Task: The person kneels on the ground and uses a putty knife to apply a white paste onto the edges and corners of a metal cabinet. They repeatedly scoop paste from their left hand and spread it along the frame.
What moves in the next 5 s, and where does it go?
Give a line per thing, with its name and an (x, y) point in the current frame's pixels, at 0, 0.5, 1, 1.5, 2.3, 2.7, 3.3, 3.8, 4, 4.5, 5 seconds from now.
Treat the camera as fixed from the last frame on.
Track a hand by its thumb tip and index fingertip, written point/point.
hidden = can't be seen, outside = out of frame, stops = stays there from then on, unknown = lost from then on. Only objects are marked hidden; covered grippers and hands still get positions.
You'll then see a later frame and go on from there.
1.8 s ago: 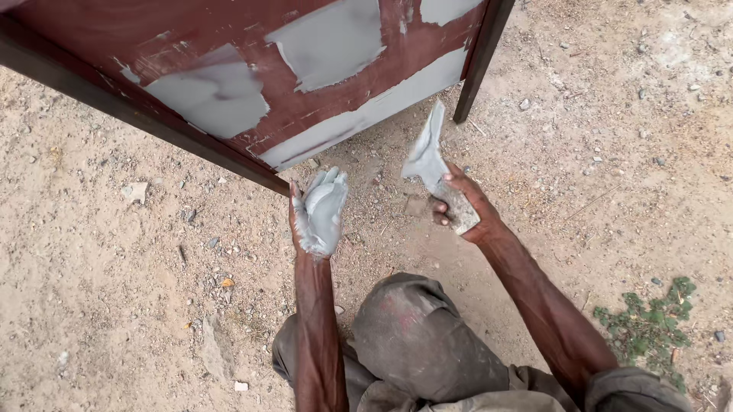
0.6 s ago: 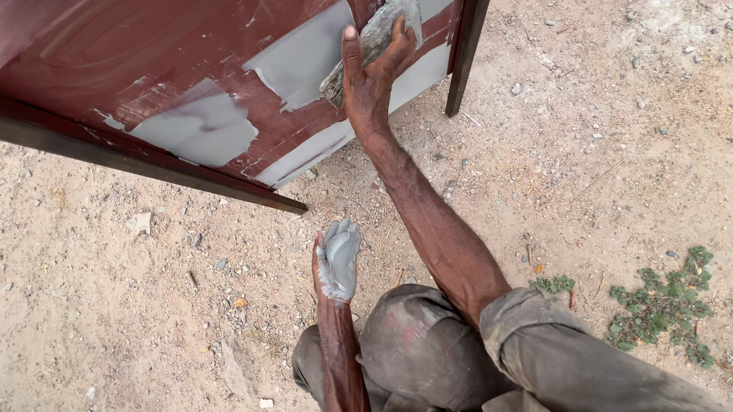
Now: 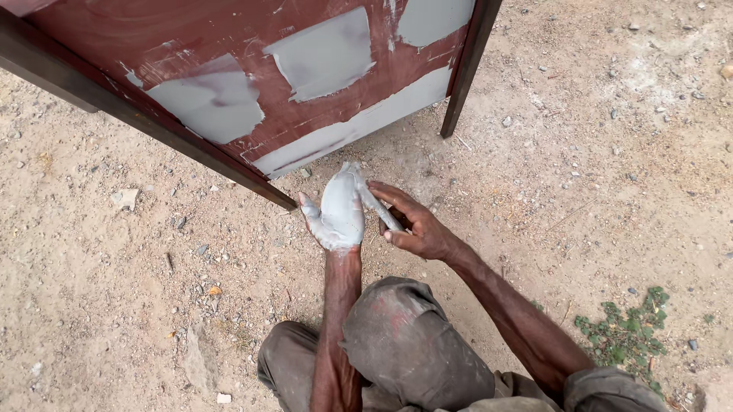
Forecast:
paste-covered wide putty knife: (370, 200) (420, 127) (446, 35) (401, 36) (361, 250) (379, 235) (431, 127) (423, 113) (416, 109) (377, 128) (361, 217)
left hand: (340, 208)/(324, 191) (259, 203)/(297, 174) (279, 224)/(310, 203) (276, 214)/(305, 200) (295, 237)/(325, 200) (317, 211)/(348, 193) (302, 244)/(325, 236) (298, 258)/(320, 251) (296, 261)/(317, 255) (289, 244)/(308, 235) (293, 222)/(332, 191)
right hand: (385, 235)/(371, 192) (417, 139)/(423, 115) (443, 22)/(461, 6) (395, 31)/(411, 18) (387, 283)/(367, 244) (397, 264)/(383, 230) (427, 137)/(439, 120) (416, 112)/(435, 99) (406, 104)/(432, 94) (362, 130)/(388, 119) (373, 250)/(362, 212)

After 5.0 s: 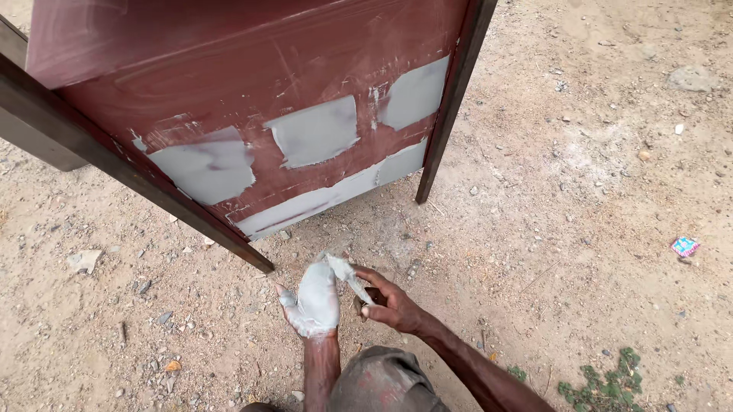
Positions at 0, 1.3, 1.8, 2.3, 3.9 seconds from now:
paste-covered wide putty knife: (349, 278) (406, 185) (334, 206) (285, 221) (323, 354)
left hand: (278, 285)/(320, 253) (266, 332)/(291, 322) (241, 347)/(270, 334) (206, 369)/(239, 349) (202, 381)/(243, 323)
right hand: (362, 312)/(350, 274) (406, 182)/(415, 167) (334, 197)/(355, 187) (266, 221)/(309, 207) (333, 377)/(310, 340)

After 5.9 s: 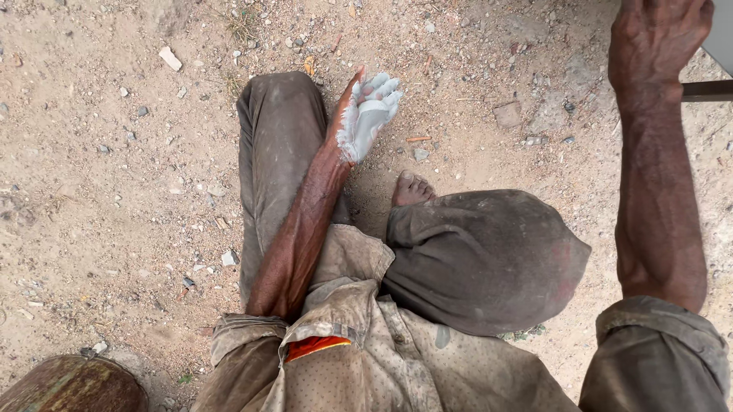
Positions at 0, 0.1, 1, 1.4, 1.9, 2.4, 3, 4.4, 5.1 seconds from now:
paste-covered wide putty knife: hidden hidden (495, 129) (548, 124) outside outside (689, 8) (591, 23) hidden
left hand: (359, 67)/(387, 72) (371, 70)/(397, 76) outside (444, 15)/(508, 27) (428, 3)/(469, 20) (399, 5)/(438, 23) outside/(429, 14) (326, 32)/(377, 25) (276, 39)/(328, 33)

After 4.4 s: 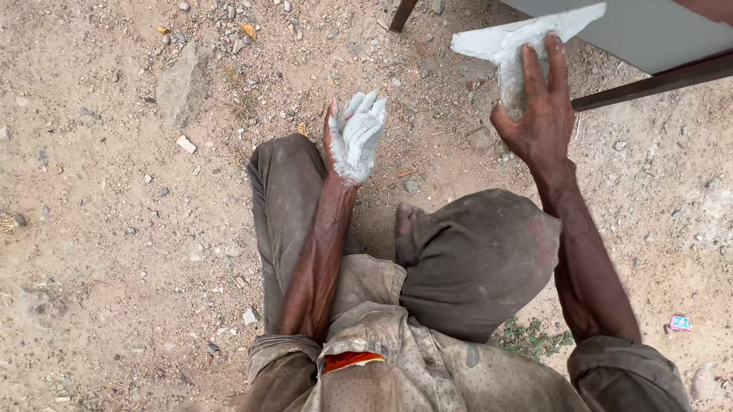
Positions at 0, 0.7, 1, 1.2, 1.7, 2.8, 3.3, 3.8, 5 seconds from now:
paste-covered wide putty knife: (521, 57) hidden hidden hidden hidden (438, 138) (463, 8) (514, 19) (482, 12)
left hand: (328, 99)/(363, 88) (289, 111)/(326, 101) (290, 111)/(327, 101) (297, 110)/(331, 101) (315, 109)/(348, 104) (345, 64)/(392, 42) (270, 79)/(310, 65) (278, 83)/(315, 72) outside

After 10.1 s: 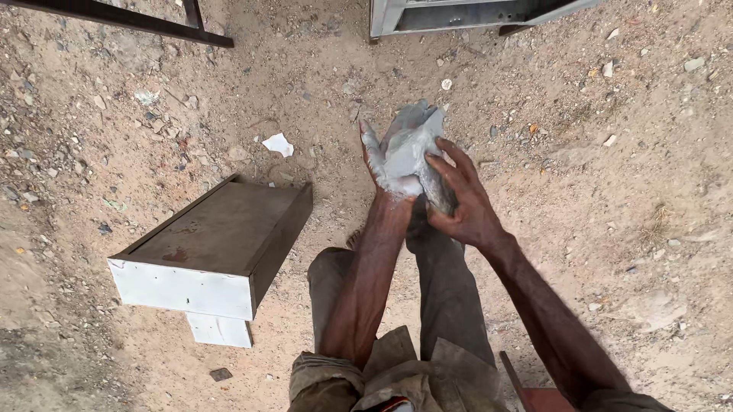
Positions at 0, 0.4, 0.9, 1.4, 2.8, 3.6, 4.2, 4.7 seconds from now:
paste-covered wide putty knife: (426, 166) (437, 121) (442, 127) outside outside outside outside outside
left hand: (360, 130)/(409, 107) (356, 75)/(394, 56) (364, 57)/(395, 55) (343, 60)/(370, 48) (340, 74)/(363, 63) stops
right hand: (432, 209)/(429, 160) (439, 148)/(437, 112) (445, 141)/(438, 117) (442, 3)/outside outside outside outside outside

